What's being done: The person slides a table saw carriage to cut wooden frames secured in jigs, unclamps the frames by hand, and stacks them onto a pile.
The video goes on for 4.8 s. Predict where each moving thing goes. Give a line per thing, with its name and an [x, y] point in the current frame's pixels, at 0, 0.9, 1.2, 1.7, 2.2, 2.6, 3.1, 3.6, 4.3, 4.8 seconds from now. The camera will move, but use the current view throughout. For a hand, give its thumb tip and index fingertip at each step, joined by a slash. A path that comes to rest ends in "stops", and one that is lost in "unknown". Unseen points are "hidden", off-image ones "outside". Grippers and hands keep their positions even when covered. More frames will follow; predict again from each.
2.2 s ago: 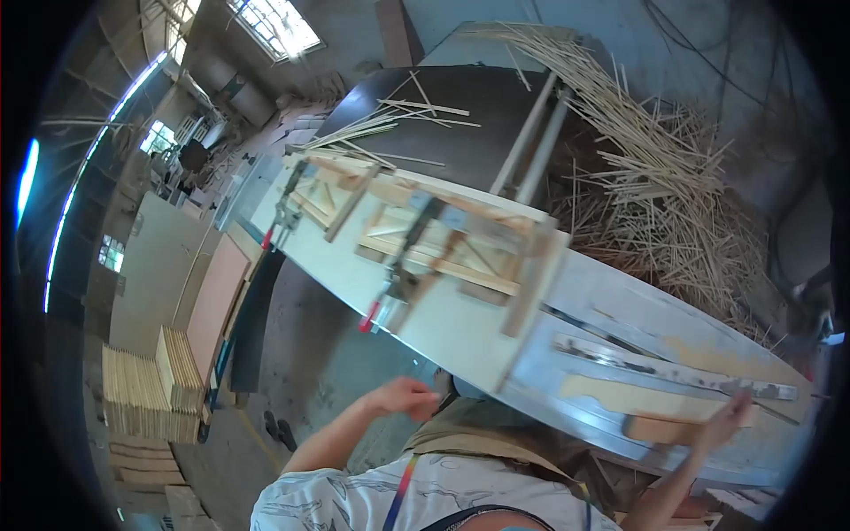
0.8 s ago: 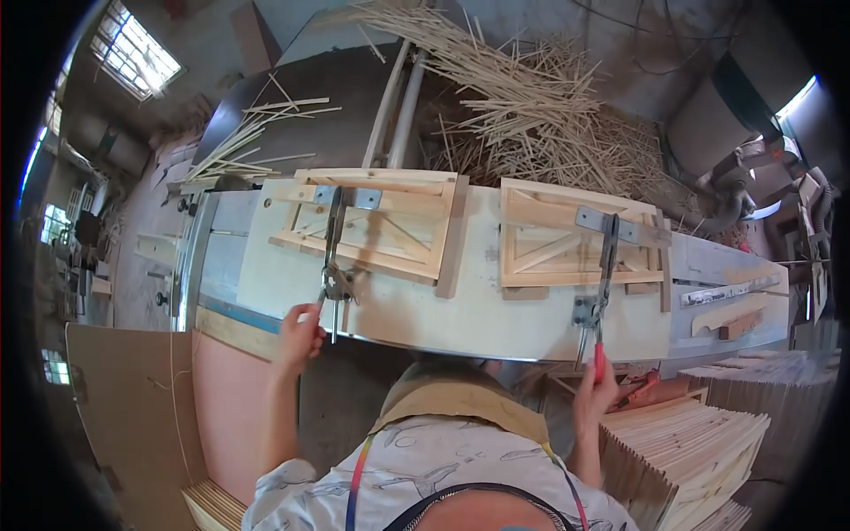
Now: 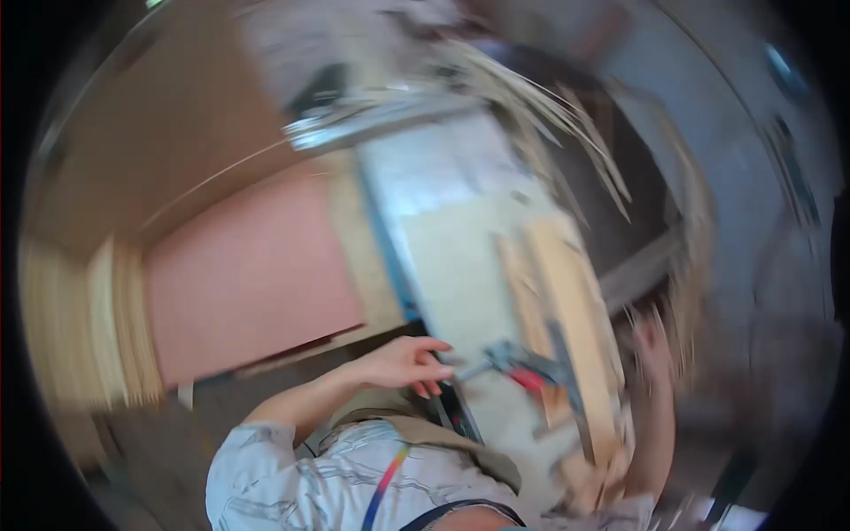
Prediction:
wooden X-braced frame: [564, 332] [310, 503] [203, 470] [126, 368] [115, 350] [124, 305] stops
wooden X-braced frame: [594, 481] [594, 481] [594, 481] [594, 481] [594, 481] [594, 481] [594, 481] [669, 456] [783, 324] [599, 287]
red-handled toggle clamp with wooden bar: [531, 365] [531, 365] [531, 365] [531, 365] [531, 365] [531, 365] [531, 365] [531, 365] [531, 365] [501, 349]
left hand: [462, 375]/[463, 353] outside/[164, 512] [177, 527]/[162, 505] [124, 449]/[128, 441] [107, 421]/[124, 438] [153, 403]/[173, 414] [697, 399]/[700, 385] [690, 434]/[695, 421] [769, 272]/[757, 262] [593, 363]/[590, 350]
right hand: [646, 339]/[650, 334] outside unknown

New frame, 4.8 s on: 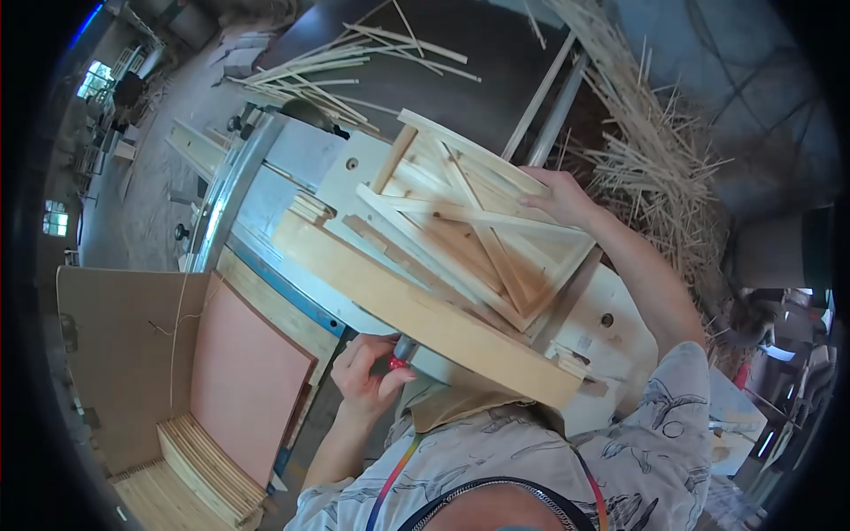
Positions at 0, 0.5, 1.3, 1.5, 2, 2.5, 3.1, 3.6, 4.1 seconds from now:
sliding saw carriage with jig board: [584, 345] [584, 345] [584, 345] [584, 345] [584, 345] [584, 345] [584, 345] [584, 345] [607, 379]
wooden X-braced frame: [475, 219] [466, 238] [557, 254] stops
wooden X-braced frame: outside outside outside outside hidden [747, 170] [671, 300] [674, 300] [310, 239]
red-handled toggle clamp with wooden bar: [405, 345] [421, 264] hidden hidden hidden [547, 355] stops
red-handled toggle clamp with wooden bar: [685, 403] [685, 403] [685, 403] [685, 403] [685, 403] [685, 403] [692, 402] [678, 345] [261, 273]
left hand: [413, 354]/[398, 347] [401, 353]/[393, 342] [664, 341]/[688, 306] [703, 379]/[731, 365] [764, 395]/[753, 398] [748, 151]/[745, 140] [678, 272]/[672, 254] [695, 270]/[681, 257] [474, 369]/[461, 382]
right hand: [530, 202]/[523, 170] [525, 213]/[517, 194] outside outside outside [666, 451]/[676, 456] [691, 420]/[691, 428] [628, 428]/[629, 433] [695, 400]/[690, 410]

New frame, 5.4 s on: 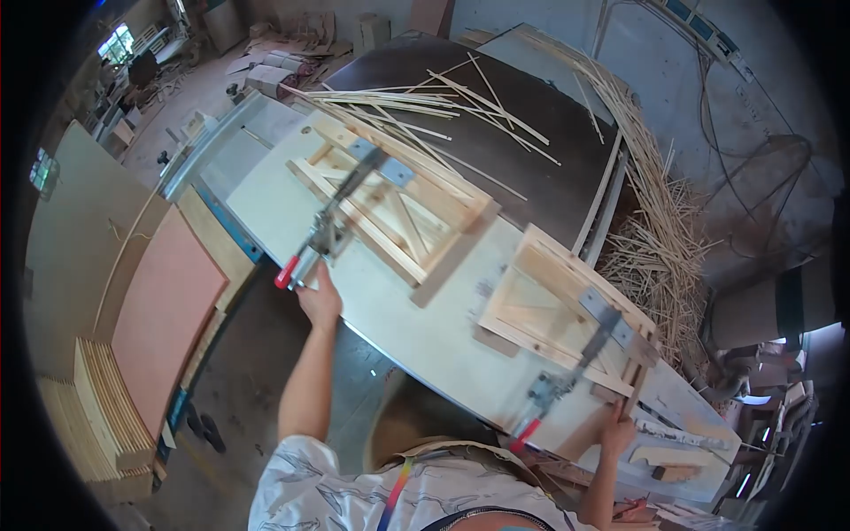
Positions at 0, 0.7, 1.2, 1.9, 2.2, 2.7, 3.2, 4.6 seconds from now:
sliding saw carriage with jig board: [465, 319] [401, 247] [392, 229] [396, 229] [556, 302] [655, 353] [626, 384] [502, 314]
red-handled toggle clamp with wooden bar: [332, 212] [332, 212] [332, 212] [332, 212] [332, 212] [332, 212] [332, 212] [381, 170]
red-handled toggle clamp with wooden bar: [568, 372] [568, 372] [568, 372] [568, 372] [568, 372] [568, 372] [568, 372] [613, 351]
left hand: [333, 262]/[313, 270] [388, 271]/[370, 287] [333, 239]/[314, 271] [300, 240]/[291, 252] [314, 205]/[305, 188] [504, 298]/[497, 298] [431, 383]/[420, 395] [345, 219]/[340, 233]
right hand: [630, 402]/[629, 419] [631, 390]/[641, 374] [660, 461]/[647, 458] [619, 475]/[631, 474] [647, 455]/[629, 463] [690, 448]/[673, 455] [673, 407]/[678, 397] [588, 428]/[596, 422]

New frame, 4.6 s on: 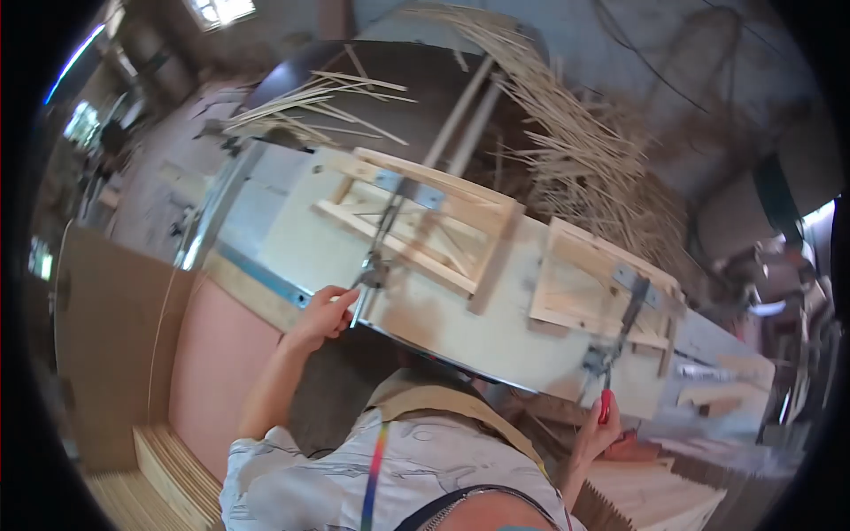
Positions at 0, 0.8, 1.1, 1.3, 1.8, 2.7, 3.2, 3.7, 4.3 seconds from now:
wooden X-braced frame: [418, 226] [418, 226] [411, 259] [276, 380] [420, 281] [358, 141] [230, 443] [234, 483] [229, 479]
red-handled toggle clamp with wooden bar: [381, 242] [379, 304] stops
left hand: [364, 292]/[363, 300] [324, 319]/[331, 308] outside/[257, 520] outside [285, 481]/[293, 469] [317, 454]/[321, 450] [256, 504]/[231, 483] [294, 525]/[287, 517] [272, 516]/[296, 518]
right hand: [607, 409]/[614, 400] [560, 199]/[562, 185] [558, 192]/[562, 182] [550, 160]/[555, 157] [512, 177]/[516, 156] [501, 33]/[502, 26] [194, 406]/[171, 386] [210, 413]/[202, 389] [210, 435]/[202, 409]

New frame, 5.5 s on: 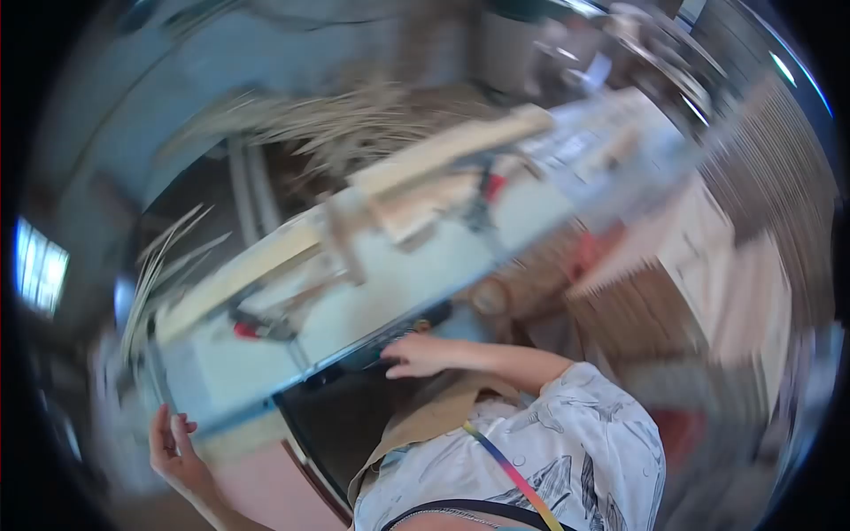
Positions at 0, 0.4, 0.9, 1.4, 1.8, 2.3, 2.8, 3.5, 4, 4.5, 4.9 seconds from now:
wooden X-braced frame: [432, 192] [432, 192] [422, 158] [335, 65] [276, 239] [336, 310] [384, 283] stops
wooden X-braced frame: [697, 246] [697, 246] [697, 246] [697, 246] hidden hidden hidden [773, 233] [753, 175] [532, 29] [548, 123]
red-handled toggle clamp with wooden bar: [259, 323] [259, 323] [259, 323] [259, 323] [259, 323] [285, 312] [301, 305] [431, 302] stops
red-handled toggle clamp with wooden bar: [485, 196] [485, 196] [485, 196] [485, 196] [485, 196] [485, 196] [485, 196] [485, 196] [564, 187] [611, 183] [601, 190]
left hand: [185, 429]/[176, 415] [340, 108]/[332, 114] [423, 121]/[412, 121] [278, 72]/[269, 84] [242, 344]/[248, 350] [291, 324]/[279, 322] [327, 319]/[321, 344] [723, 205]/[725, 178] [779, 150]/[770, 161] [603, 29]/[589, 24] [582, 79]/[573, 79]
right hand: [403, 378]/[396, 359] [561, 250]/[567, 235] [605, 162]/[607, 158] [380, 29]/[388, 28] [246, 180]/[237, 169] [288, 239]/[279, 235] [292, 220]/[288, 216] [777, 269]/[789, 255] [819, 248]/[823, 236] [698, 143]/[700, 139] [655, 109]/[661, 112]

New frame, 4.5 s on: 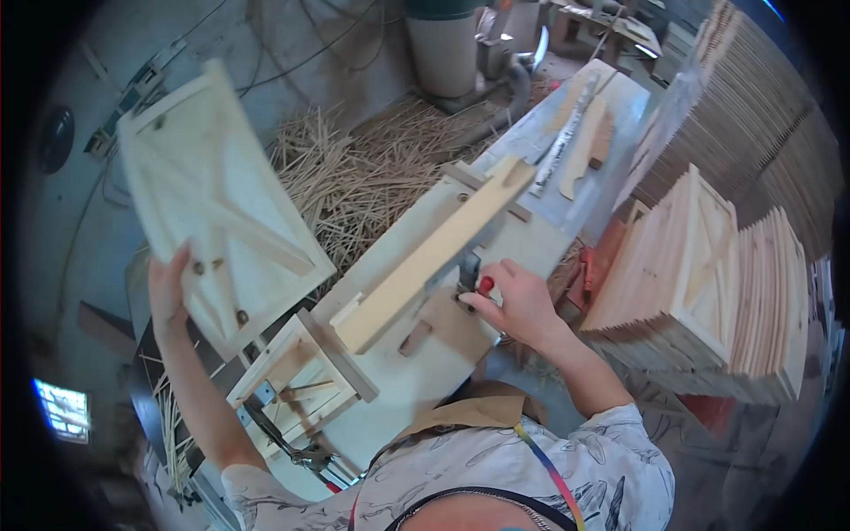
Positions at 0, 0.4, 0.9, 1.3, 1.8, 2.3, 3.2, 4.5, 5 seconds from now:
sliding saw carriage with jig board: [425, 358] [425, 358] [425, 358] [425, 358] [340, 416] [330, 452] [287, 511] [316, 425] [414, 307]
wooden X-braced frame: [219, 212] [386, 209] [410, 223] [437, 268] stops
red-handled toggle clamp with wooden bar: [471, 275] [473, 254] [442, 247] [473, 286] [473, 286] [473, 286] [473, 286] [473, 286] hidden
left hand: [196, 247]/[198, 231] [370, 167]/[364, 170] [393, 175]/[385, 186] [373, 168]/[369, 173] [300, 484]/[309, 490] [298, 513]/[304, 513] outside [300, 508]/[304, 511] [350, 402]/[340, 409]
right hand: [486, 293]/[502, 274] [464, 184]/[478, 184] [478, 236]/[489, 229] [523, 170]/[531, 173] [452, 258]/[482, 255] [420, 334]/[462, 328] [302, 474]/[315, 466] [543, 276]/[555, 266] [571, 207]/[574, 222]

